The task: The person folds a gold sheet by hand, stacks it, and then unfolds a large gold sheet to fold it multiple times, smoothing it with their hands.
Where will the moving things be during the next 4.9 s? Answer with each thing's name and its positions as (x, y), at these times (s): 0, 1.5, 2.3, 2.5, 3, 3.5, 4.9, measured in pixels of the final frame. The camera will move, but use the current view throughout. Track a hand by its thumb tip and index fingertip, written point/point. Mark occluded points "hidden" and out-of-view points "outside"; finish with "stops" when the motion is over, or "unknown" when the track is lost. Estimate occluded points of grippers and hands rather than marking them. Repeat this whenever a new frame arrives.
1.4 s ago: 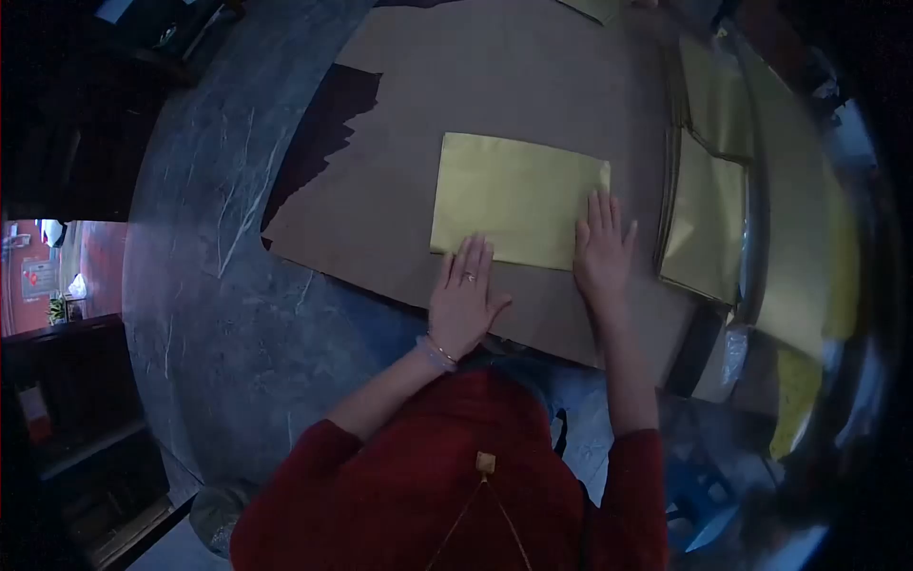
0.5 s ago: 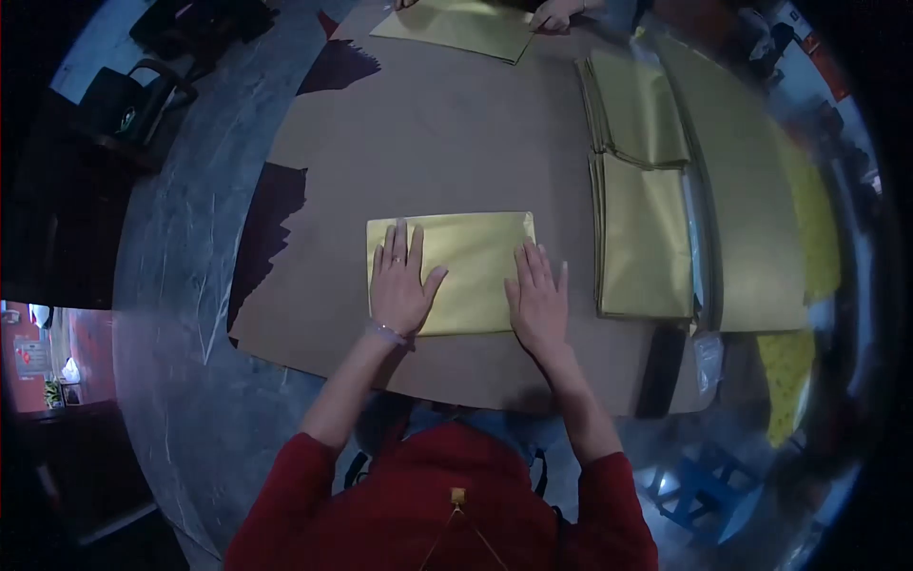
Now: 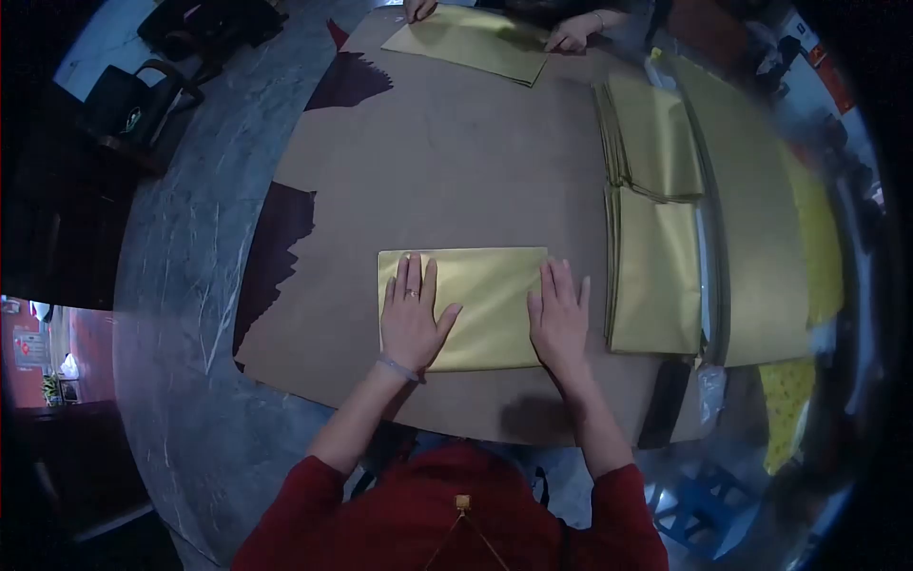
small folded gold sheet: (465, 308) (468, 301) (492, 305) (534, 313) (734, 258) (657, 275) (639, 269)
left hand: (457, 306)/(430, 262) (374, 308)/(362, 291) (413, 295)/(395, 259) (457, 306)/(467, 263) (712, 185)/(725, 188) (598, 188)/(599, 173) (654, 301)/(653, 258)
right hand: (534, 297)/(549, 264) (541, 259)/(560, 258) (577, 319)/(578, 296) (637, 374)/(645, 354) (770, 400)/(781, 388) (631, 354)/(631, 333) (668, 265)/(679, 240)

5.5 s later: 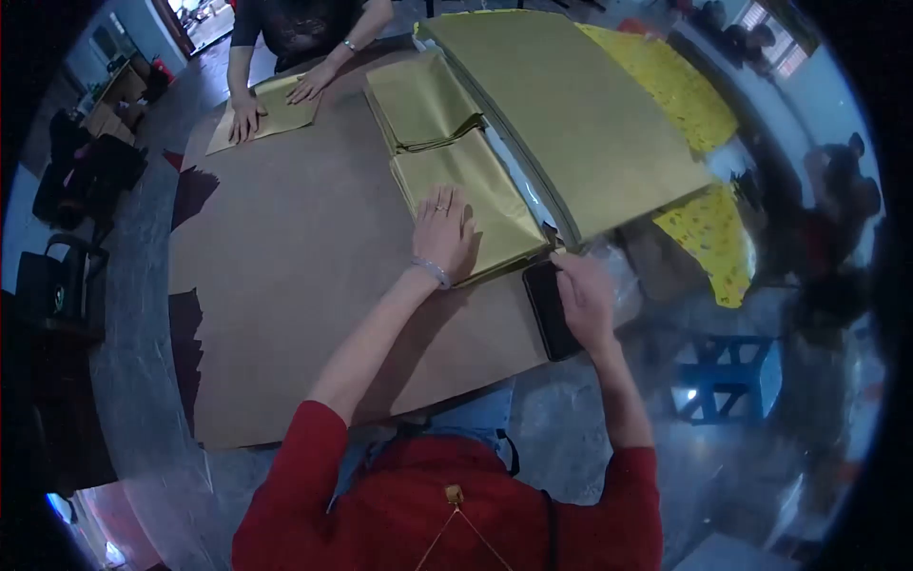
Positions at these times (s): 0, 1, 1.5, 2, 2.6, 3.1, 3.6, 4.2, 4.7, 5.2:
left hand: (473, 225)/(457, 194) (611, 238)/(615, 225) (611, 218)/(604, 216) (409, 201)/(383, 197) (408, 189)/(422, 185) (487, 199)/(469, 173) (424, 115)/(396, 99) (372, 109)/(358, 110) (383, 106)/(360, 101) (398, 87)/(387, 81)
right hand: (562, 276)/(559, 262) (610, 326)/(607, 317) (611, 327)/(606, 319) (519, 278)/(504, 270) (507, 264)/(507, 256) (596, 258)/(609, 242) (479, 79)/(476, 65) (440, 83)/(441, 68) (421, 77)/(427, 61) (416, 82)/(422, 66)

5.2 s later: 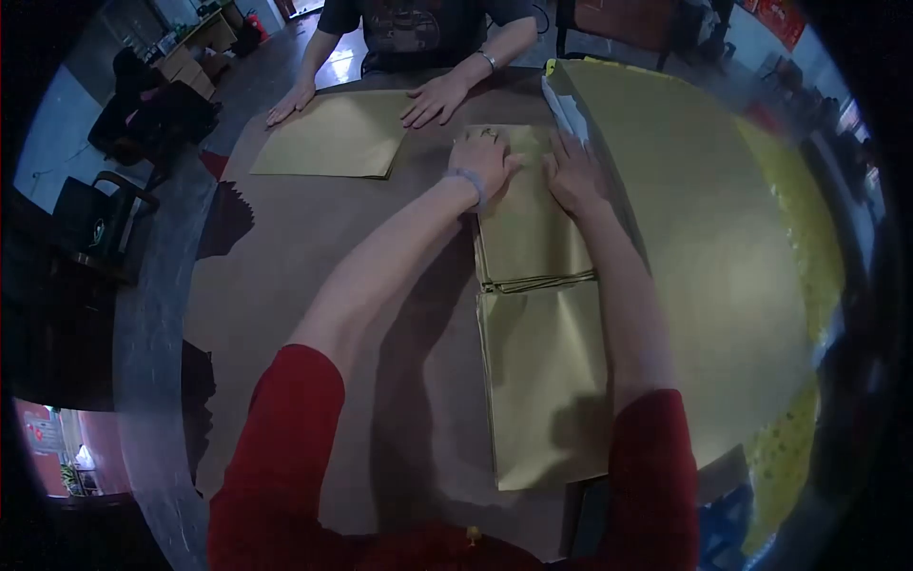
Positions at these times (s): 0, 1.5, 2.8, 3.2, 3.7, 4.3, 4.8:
large gold sheet: (702, 243) (702, 243) (709, 279) stops
left hand: (517, 161)/(503, 144) (701, 294)/(691, 245) (694, 469)/(688, 455) (697, 467)/(688, 445) (702, 444)/(693, 433) (683, 475)/(709, 459) (697, 442)/(692, 427)
right hand: (543, 158)/(555, 132) (738, 468)/(741, 450) (680, 515)/(676, 502) (702, 486)/(683, 477) (700, 469)/(685, 475) (701, 452)/(680, 472) (696, 468)/(677, 484)

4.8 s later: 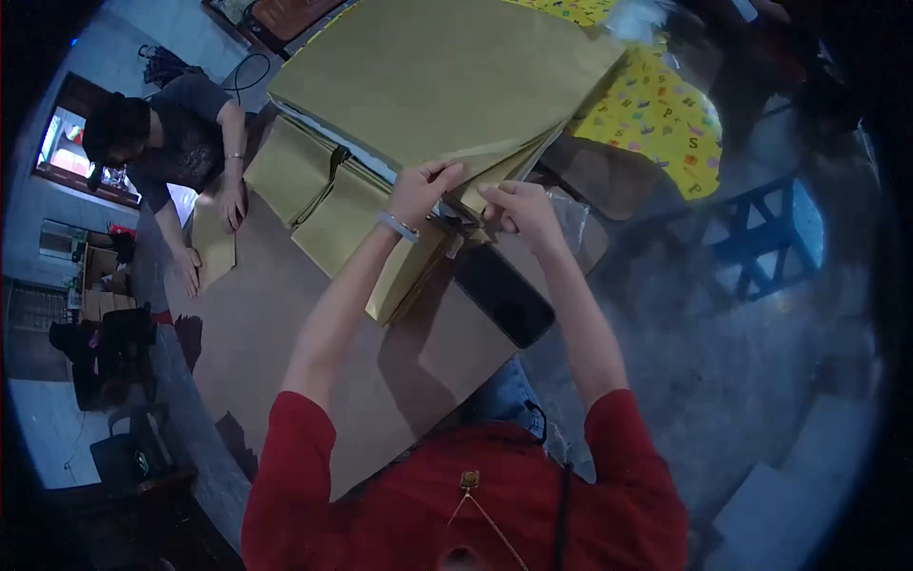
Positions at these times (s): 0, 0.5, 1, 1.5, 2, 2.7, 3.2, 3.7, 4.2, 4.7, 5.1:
large gold sheet: (445, 86) (449, 84) (446, 79) (433, 24) (408, 37) (409, 115) (245, 182) (119, 526) (164, 562) (231, 394) (297, 366)
left hand: (458, 169)/(460, 167) (464, 196)/(474, 171) (461, 175)/(458, 182) (400, 62)/(395, 58) (369, 92)/(366, 86) (289, 304)/(296, 292) unknown
right hand: (481, 182)/(492, 206) (474, 176)/(496, 210) (475, 182)/(494, 213) (505, 167)/(511, 192) (579, 74)/(544, 97) (664, 122)/(650, 100) (575, 49)/(575, 43) unknown

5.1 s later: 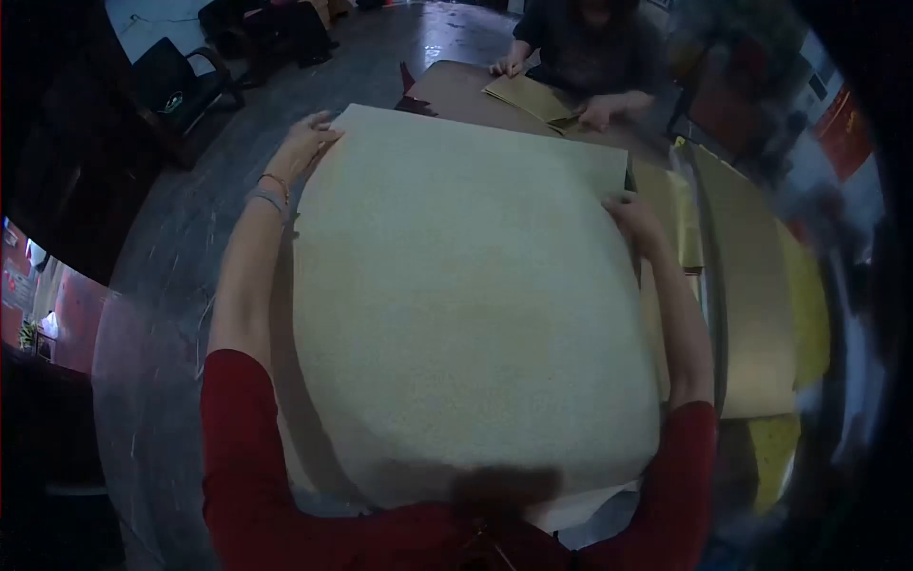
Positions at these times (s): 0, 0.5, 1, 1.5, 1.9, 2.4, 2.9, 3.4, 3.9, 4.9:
large gold sheet: (474, 293) (474, 307) (466, 334) (463, 339) (459, 362) (473, 350) (485, 330) (458, 350) (451, 318) (472, 328)
left hand: (339, 129)/(327, 113) (366, 169)/(363, 156) (235, 360)/(229, 350) (307, 430)/(307, 416) (286, 450)/(275, 401) (300, 458)/(304, 437) (307, 385)/(328, 379) (295, 396)/(297, 398) (292, 273)/(298, 271) (358, 234)/(357, 235)
right hand: (604, 199)/(607, 207) (596, 219)/(612, 207) (618, 484)/(621, 467) (583, 485)/(578, 475) (604, 478)/(597, 470) (638, 455)/(634, 453) (642, 377)/(637, 387) (607, 435)/(605, 442) (629, 361)/(622, 362) (611, 350)/(610, 337)

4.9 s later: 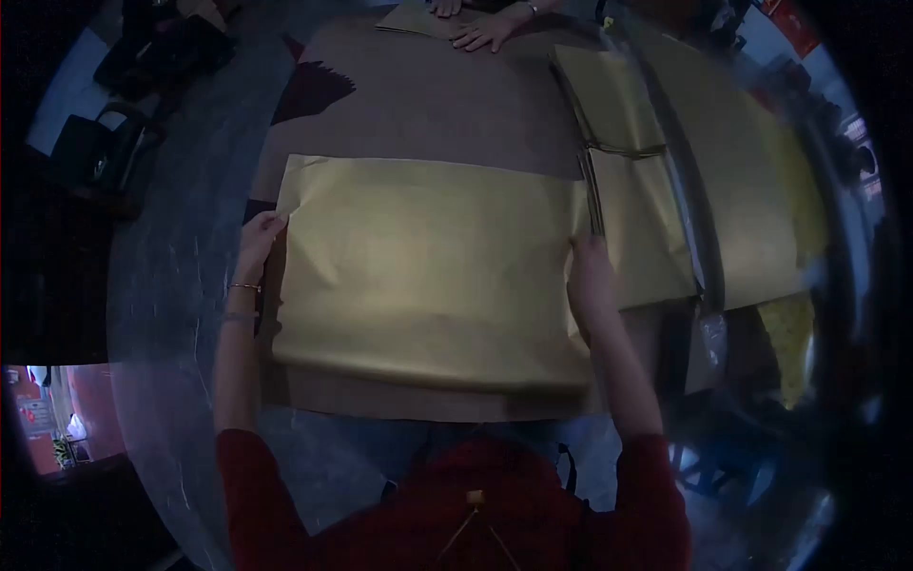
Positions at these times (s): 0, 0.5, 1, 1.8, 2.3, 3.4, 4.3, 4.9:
large gold sheet: (435, 268) (426, 278) (428, 271) (435, 270) (430, 271) (421, 265) stops
left hand: (284, 217)/(285, 218) (284, 210)/(285, 207) (297, 207)/(284, 212) (300, 199)/(287, 206) (299, 202)/(287, 206) (273, 210)/(270, 217) stops
right hand: (581, 258)/(577, 243) (581, 274)/(578, 250) (577, 267)/(575, 247) (575, 264)/(574, 244) (573, 264)/(573, 240) (558, 235)/(557, 217) (559, 236)/(558, 217) (603, 256)/(620, 226)

